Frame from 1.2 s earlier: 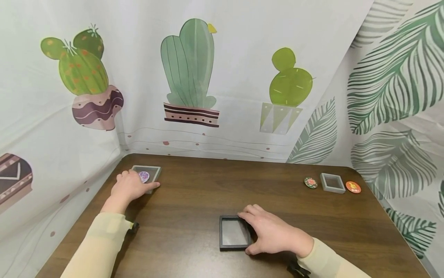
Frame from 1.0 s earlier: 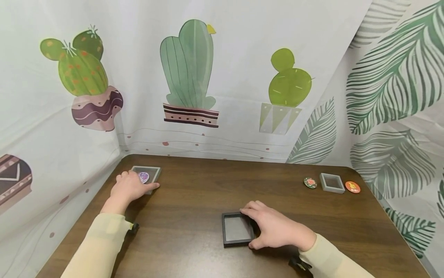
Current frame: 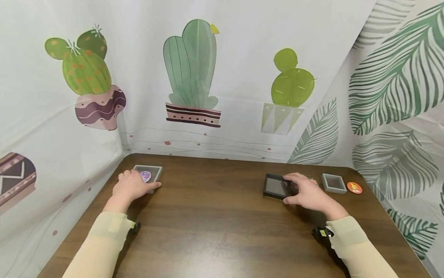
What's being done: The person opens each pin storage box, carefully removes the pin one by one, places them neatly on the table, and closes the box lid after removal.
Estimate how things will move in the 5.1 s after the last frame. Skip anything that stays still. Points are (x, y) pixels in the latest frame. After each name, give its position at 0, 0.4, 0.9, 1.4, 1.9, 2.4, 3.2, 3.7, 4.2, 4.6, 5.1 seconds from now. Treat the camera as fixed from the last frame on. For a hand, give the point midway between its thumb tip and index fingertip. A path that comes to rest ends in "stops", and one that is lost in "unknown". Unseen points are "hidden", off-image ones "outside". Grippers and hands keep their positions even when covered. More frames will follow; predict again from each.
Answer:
black square pin box: (277, 187) (284, 184) (290, 183) (292, 182) (295, 181) stops
large gray hinged pin box: (146, 178) (146, 178) (146, 178) (146, 178) (146, 178) (146, 178) (147, 177) (158, 177) (174, 178) (189, 185) (204, 198)
round purple pin: (146, 177) (146, 177) (146, 177) (146, 177) (146, 177) (146, 177) (146, 176) (156, 176) (173, 178) (187, 185) (202, 198)
left hand: (143, 179) (143, 179) (144, 179) (144, 180) (143, 179) (143, 180) (142, 177) (152, 174) (169, 175) (183, 183) (199, 195)
right hand: (277, 187) (284, 185) (290, 184) (292, 184) (295, 183) stops

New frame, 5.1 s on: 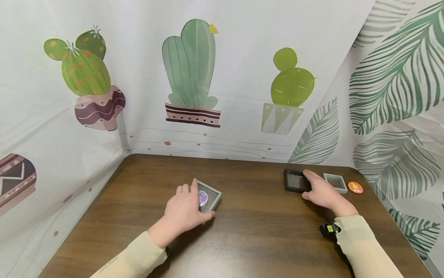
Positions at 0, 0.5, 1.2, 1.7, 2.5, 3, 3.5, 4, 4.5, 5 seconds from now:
large gray hinged pin box: (204, 198) (216, 208) (226, 217) (229, 220) (230, 222) (230, 223) stops
round purple pin: (202, 198) (214, 207) (225, 216) (229, 220) (230, 221) (229, 221) stops
left hand: (199, 195) (211, 204) (223, 213) (228, 216) (230, 220) (226, 223) (224, 224) (222, 224) (219, 226) (217, 227)
right hand: (297, 182) (297, 182) (297, 182) (297, 182) (297, 182) (297, 182) (297, 182) (286, 181) (262, 190) (247, 210)

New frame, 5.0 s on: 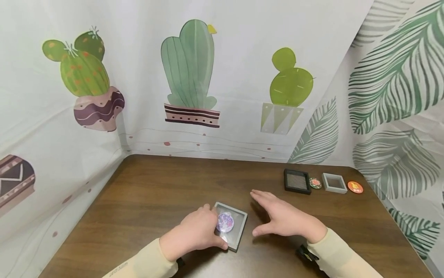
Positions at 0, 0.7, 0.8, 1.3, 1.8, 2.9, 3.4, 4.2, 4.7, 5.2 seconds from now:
large gray hinged pin box: (228, 225) (229, 226) (230, 225) (230, 227) (230, 228) (231, 228) (232, 230) (234, 232) stops
round purple pin: (225, 222) (227, 223) (228, 222) (229, 224) (229, 225) (230, 226) (230, 227) stops
right hand: (247, 210) (237, 227) (236, 228) (234, 231) stops

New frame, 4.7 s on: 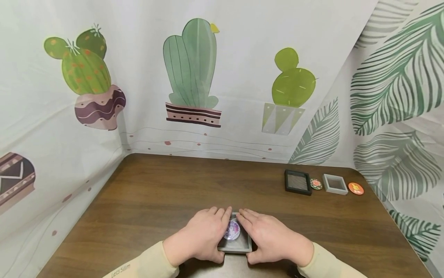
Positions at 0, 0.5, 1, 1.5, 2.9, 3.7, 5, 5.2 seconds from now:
right hand: (238, 233) (238, 232) (238, 230) (238, 224) (241, 217) (244, 205) (244, 200) (244, 199)

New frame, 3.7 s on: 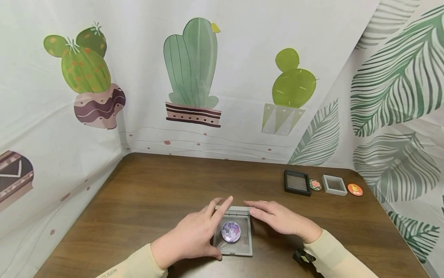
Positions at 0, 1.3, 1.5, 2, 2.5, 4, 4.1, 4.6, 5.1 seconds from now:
right hand: (243, 205) (244, 200) (244, 199) (244, 196) (245, 190) (231, 210) (230, 211) (226, 222) (225, 231)

